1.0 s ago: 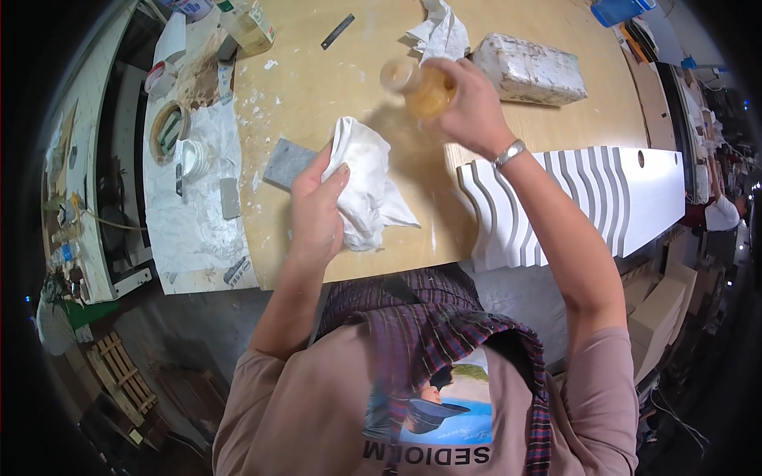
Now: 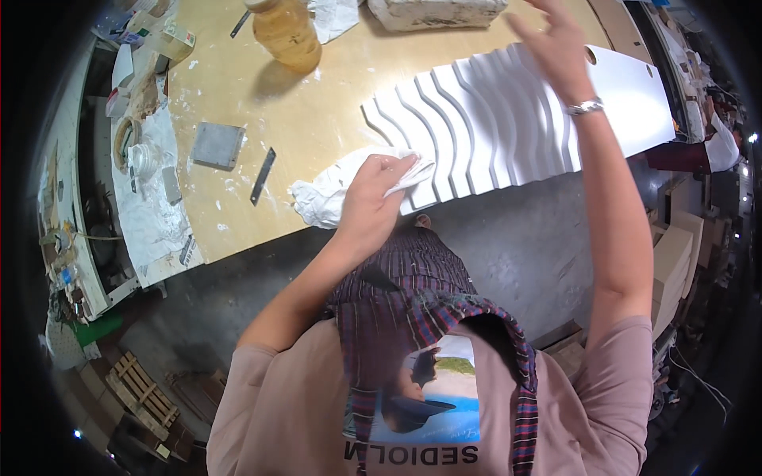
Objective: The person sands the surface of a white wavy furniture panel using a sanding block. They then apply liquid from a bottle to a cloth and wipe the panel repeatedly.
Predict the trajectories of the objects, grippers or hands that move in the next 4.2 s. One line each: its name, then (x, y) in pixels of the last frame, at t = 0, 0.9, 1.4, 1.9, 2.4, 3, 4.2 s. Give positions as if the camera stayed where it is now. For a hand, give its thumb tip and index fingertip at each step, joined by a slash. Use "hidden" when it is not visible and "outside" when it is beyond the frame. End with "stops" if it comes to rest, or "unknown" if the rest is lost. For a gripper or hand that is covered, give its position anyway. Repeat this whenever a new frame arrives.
white wiping cloth: (339, 188) (377, 210) (394, 198) (441, 170) (474, 169) (451, 174) (422, 211)
left hand: (396, 191)/(417, 156) (423, 211)/(447, 190) (443, 198)/(479, 173) (442, 141)/(464, 120) (461, 159)/(489, 136) (459, 202)/(486, 189) (409, 238)/(431, 229)
right hand: (518, 17)/outside (569, 51)/(575, 47) (569, 51)/(575, 46) (567, 49)/(575, 44) (569, 50)/(577, 46) stops

